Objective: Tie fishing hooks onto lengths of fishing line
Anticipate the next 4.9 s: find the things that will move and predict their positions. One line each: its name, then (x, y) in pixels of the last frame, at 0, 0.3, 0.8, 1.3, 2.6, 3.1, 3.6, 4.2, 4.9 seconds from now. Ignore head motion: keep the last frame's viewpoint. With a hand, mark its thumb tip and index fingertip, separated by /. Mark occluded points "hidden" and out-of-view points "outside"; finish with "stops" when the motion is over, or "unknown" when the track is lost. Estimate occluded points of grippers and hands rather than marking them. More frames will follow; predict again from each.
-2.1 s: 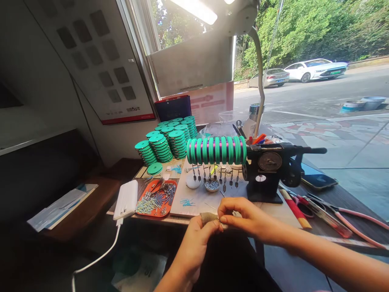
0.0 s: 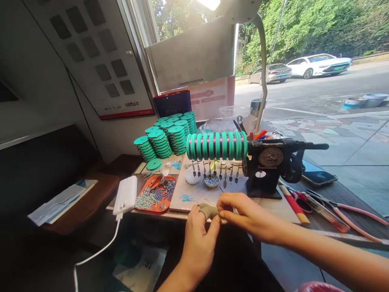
left hand: (218, 216)/(222, 214) (218, 220)/(224, 216) (219, 224)/(226, 219) (222, 222)/(227, 219) (218, 218)/(224, 218) (218, 218)/(222, 227) (223, 217)/(222, 213) (218, 219)/(220, 214) (219, 219)/(222, 217)
right hand: (221, 213)/(224, 220) (223, 218)/(228, 220) (224, 219)/(228, 223) (223, 221)/(227, 224) (224, 217)/(227, 222) (220, 215)/(221, 224) (222, 213)/(221, 220) (222, 215)/(221, 221) (220, 218)/(223, 221)

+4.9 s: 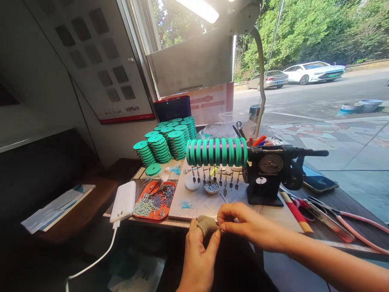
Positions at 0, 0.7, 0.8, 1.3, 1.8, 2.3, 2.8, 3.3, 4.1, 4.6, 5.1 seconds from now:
left hand: (220, 228)/(223, 226) (220, 230)/(223, 229) (219, 230)/(223, 228) (221, 232)/(224, 231) (223, 234)/(221, 231) (219, 233)/(221, 234) (218, 232)/(221, 233) (218, 232)/(219, 232) (217, 232)/(222, 233) (216, 234)/(223, 231) (216, 228)/(216, 235)

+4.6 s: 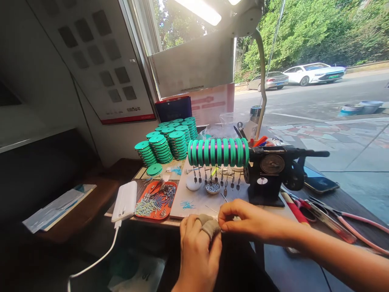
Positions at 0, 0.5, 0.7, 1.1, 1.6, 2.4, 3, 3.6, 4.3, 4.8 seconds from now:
left hand: (218, 234)/(225, 231) (218, 227)/(218, 235) (219, 226)/(219, 236) (220, 228)/(218, 236) (221, 227)/(220, 236) (220, 227)/(222, 229) (220, 228)/(223, 229) (216, 232)/(222, 233) (219, 234)/(221, 242) unknown
right hand: (222, 229)/(224, 233) (220, 226)/(221, 233) (221, 225)/(221, 232) (221, 227)/(222, 234) (220, 227)/(224, 239) (220, 230)/(227, 233) (221, 228)/(223, 232) (224, 231)/(218, 229) (225, 233)/(221, 238) (228, 232)/(226, 234)

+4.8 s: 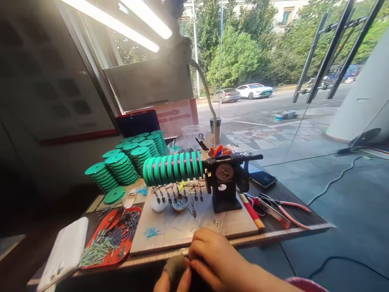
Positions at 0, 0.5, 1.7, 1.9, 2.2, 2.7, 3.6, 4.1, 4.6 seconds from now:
thin fishing line with small tackle: (188, 262) (190, 259) (193, 232) (198, 233) (199, 234) (199, 236) (188, 249) stops
right hand: (192, 264)/(190, 267) (196, 257)/(193, 263) (188, 239)/(185, 239) (201, 235)/(197, 228) (206, 234)/(203, 237) (202, 230)/(201, 238) (186, 247)/(191, 255) stops

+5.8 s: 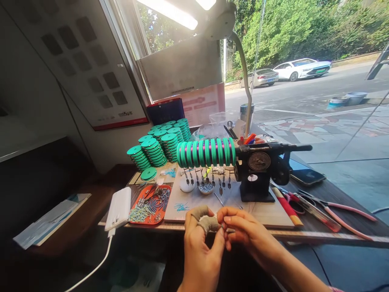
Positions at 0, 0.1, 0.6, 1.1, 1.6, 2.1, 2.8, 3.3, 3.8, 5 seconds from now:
red translucent lighter: (323, 218) (323, 218) (323, 218) (323, 218) (323, 218) (325, 205) (268, 231) (251, 235) (247, 236) (190, 218)
thin fishing line with small tackle: (221, 225) (220, 223) (220, 222) (219, 223) (223, 224) (236, 215) (241, 219) (239, 225) (237, 227) (175, 211)
left hand: (221, 228)/(227, 230) (221, 228)/(227, 229) (222, 226)/(226, 226) (221, 226)/(225, 226) (226, 225)/(229, 226) (238, 220)/(241, 221) (242, 219)/(243, 223) (240, 225)/(239, 229) (236, 228)/(237, 232) (176, 210)/(176, 214)
right hand: (220, 217)/(220, 224) (220, 217)/(221, 225) (219, 218)/(220, 225) (217, 218)/(220, 226) (218, 219)/(216, 221) (313, 212)/(309, 213) (267, 222)/(258, 240) (248, 218)/(252, 245) (244, 219)/(247, 243) (188, 207)/(192, 239)

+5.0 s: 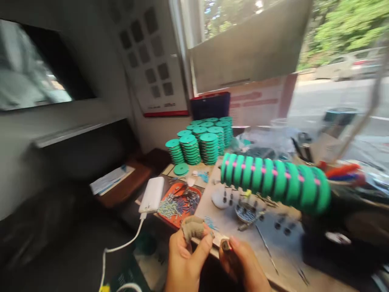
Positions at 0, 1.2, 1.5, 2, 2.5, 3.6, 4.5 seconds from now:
red translucent lighter: (229, 253) (229, 253) (230, 253) (232, 254) outside outside outside
thin fishing line with small tackle: (212, 235) (217, 246) (218, 245) (218, 246) (237, 272) outside outside
left hand: (213, 235)/(212, 239) (215, 249)/(222, 255) (215, 248)/(223, 253) (218, 246)/(221, 250) (240, 281)/(238, 280) outside outside
right hand: (227, 235)/(225, 273) (219, 240)/(219, 275) (218, 249)/(213, 264) (224, 231)/(229, 277) (264, 281)/outside outside outside

